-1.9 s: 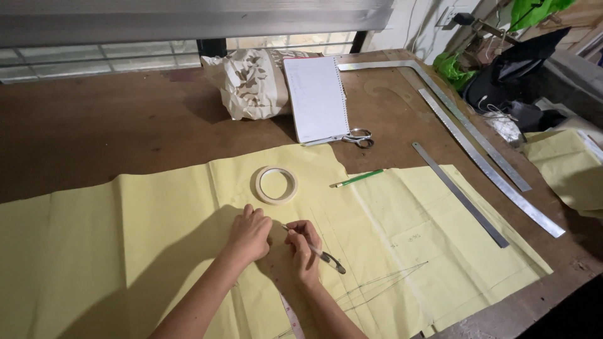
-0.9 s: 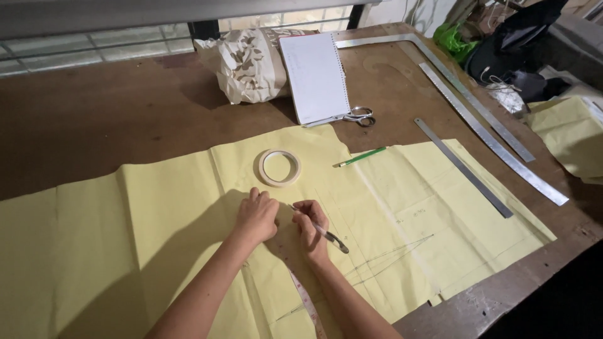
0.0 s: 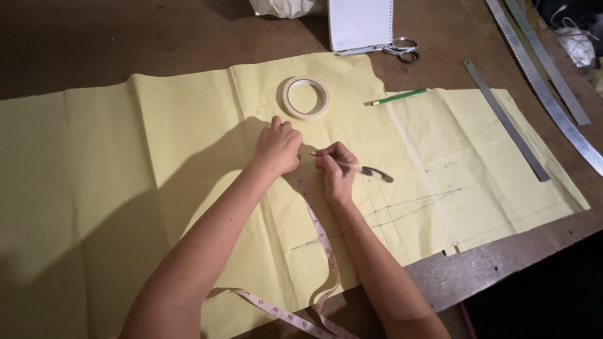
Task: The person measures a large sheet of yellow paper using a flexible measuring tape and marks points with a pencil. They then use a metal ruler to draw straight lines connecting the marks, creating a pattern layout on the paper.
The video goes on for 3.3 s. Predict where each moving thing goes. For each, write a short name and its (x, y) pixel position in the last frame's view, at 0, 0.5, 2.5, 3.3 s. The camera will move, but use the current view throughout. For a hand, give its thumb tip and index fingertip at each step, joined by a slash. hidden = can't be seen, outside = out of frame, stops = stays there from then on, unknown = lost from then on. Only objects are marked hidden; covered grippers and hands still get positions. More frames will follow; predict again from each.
pink measuring tape: (330, 259) (333, 263) (277, 311) (269, 315)
pen with black cap: (352, 167) (344, 164) (322, 272) (306, 317)
left hand: (295, 157)/(291, 148) (294, 153)/(293, 146) (254, 291)/(255, 291) (287, 334)/(298, 331)
right hand: (318, 157)/(316, 154) (314, 159)/(310, 156) (301, 262)/(299, 279) (272, 319)/(261, 288)

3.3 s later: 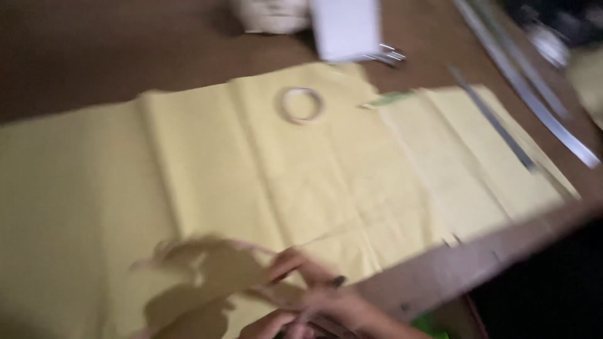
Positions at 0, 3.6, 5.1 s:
pink measuring tape: (283, 306) (390, 313) (360, 273)
green pencil: (389, 99) hidden (420, 156)
long curved metal ruler: (516, 83) (495, 68) (306, 158)
left hand: (301, 325)/(311, 322) (426, 293)/(422, 279) (349, 195)/(326, 168)
right hand: (287, 306)/(274, 278) (508, 142)/(508, 129) (396, 175)/(400, 162)

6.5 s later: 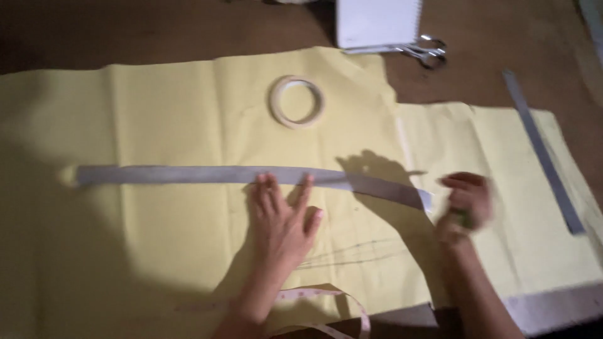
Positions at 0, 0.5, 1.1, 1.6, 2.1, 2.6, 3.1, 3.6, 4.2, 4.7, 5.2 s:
green pencil: (460, 217) (319, 147) (300, 155) (421, 194) (397, 194) (431, 189) (419, 171) (404, 159) (382, 164) (397, 165) (395, 164)
long curved metal ruler: (259, 175) (264, 179) (244, 181) (256, 185) (258, 188) (312, 191) (315, 193) (313, 188) stops
left hand: (321, 211)/(308, 175) (319, 215)/(308, 184) (317, 219)/(305, 188) (318, 219)/(310, 188) (305, 206)/(293, 177) (321, 202)/(327, 198) (378, 228)/(358, 193) (378, 226)/(361, 190) (377, 223)/(363, 188) (370, 222)/(365, 184) (381, 218)/(362, 184)
right hand: (444, 205)/(443, 181) (299, 151)/(295, 149) (278, 165)/(282, 170) (411, 195)/(398, 189) (386, 218)/(382, 197) (427, 197)/(418, 195) (402, 168)/(385, 165) (387, 166)/(383, 158) (360, 174)/(356, 173) (378, 175)/(376, 179) (373, 175)/(375, 177)

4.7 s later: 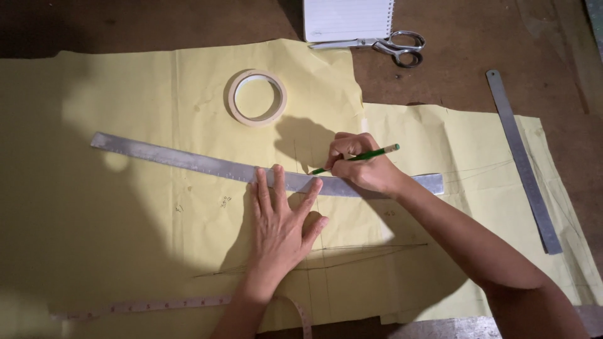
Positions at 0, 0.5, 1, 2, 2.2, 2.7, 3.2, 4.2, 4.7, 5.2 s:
green pencil: (354, 160) (352, 158) (353, 154) (351, 146) (348, 147) (342, 145) (352, 146) (352, 148) (373, 141) (420, 130)
long curved metal ruler: (266, 177) (267, 177) (270, 178) (269, 178) (264, 181) (261, 181) (265, 180) (257, 184) stops
left hand: (327, 218)/(320, 178) (338, 215)/(323, 178) (341, 216)/(326, 178) (345, 210)/(328, 172) (347, 211)/(329, 175) (349, 213)/(333, 174) stops
right hand: (334, 169)/(332, 173) (329, 169)/(331, 172) (329, 166)/(329, 168) (330, 160)/(334, 165) (330, 160)/(333, 164) (328, 158)/(330, 164) (333, 162)/(335, 165) (335, 163)/(353, 155) (357, 158)/(371, 155) (406, 143)/(423, 143)

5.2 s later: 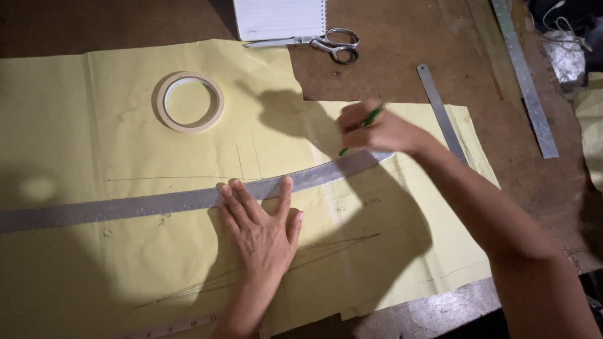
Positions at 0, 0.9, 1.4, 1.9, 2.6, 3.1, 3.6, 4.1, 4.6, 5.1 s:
green pencil: (363, 128) (372, 141) (374, 141) (367, 168) (377, 174) (379, 175) (394, 172) (369, 132) (460, 117) (396, 177)
long curved metal ruler: (200, 199) (199, 199) (199, 199) (217, 213) (221, 218) (226, 216) (229, 217) (233, 215) (233, 213) (222, 209)
left hand: (302, 213)/(286, 176) (303, 212)/(288, 181) (302, 212)/(288, 180) (301, 211)/(289, 185) (344, 206)/(331, 169) (346, 201)/(338, 173) (346, 202)/(338, 174) (346, 202)/(340, 175) (346, 201)/(339, 174) (336, 255)/(336, 222)
right hand: (350, 141)/(366, 140) (346, 155)/(344, 153) (350, 154)/(347, 154) (353, 173)/(341, 160) (353, 171)/(352, 163) (355, 170)/(356, 162) (378, 161)/(370, 148) (349, 146)/(347, 146) (433, 124)/(428, 123) (378, 182)/(372, 163)

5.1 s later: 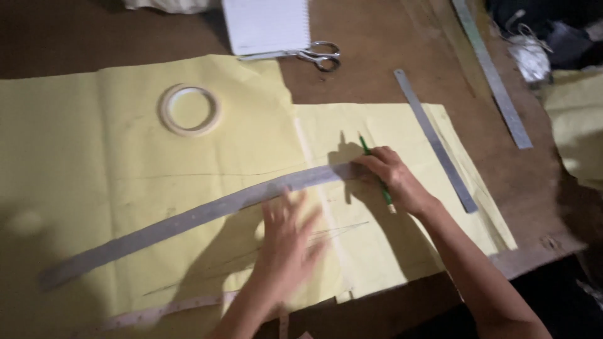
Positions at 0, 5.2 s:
green pencil: (377, 171) (481, 178)
long curved metal ruler: (217, 209) (444, 107)
right hand: (361, 177)/(354, 160) (455, 187)/(467, 172)

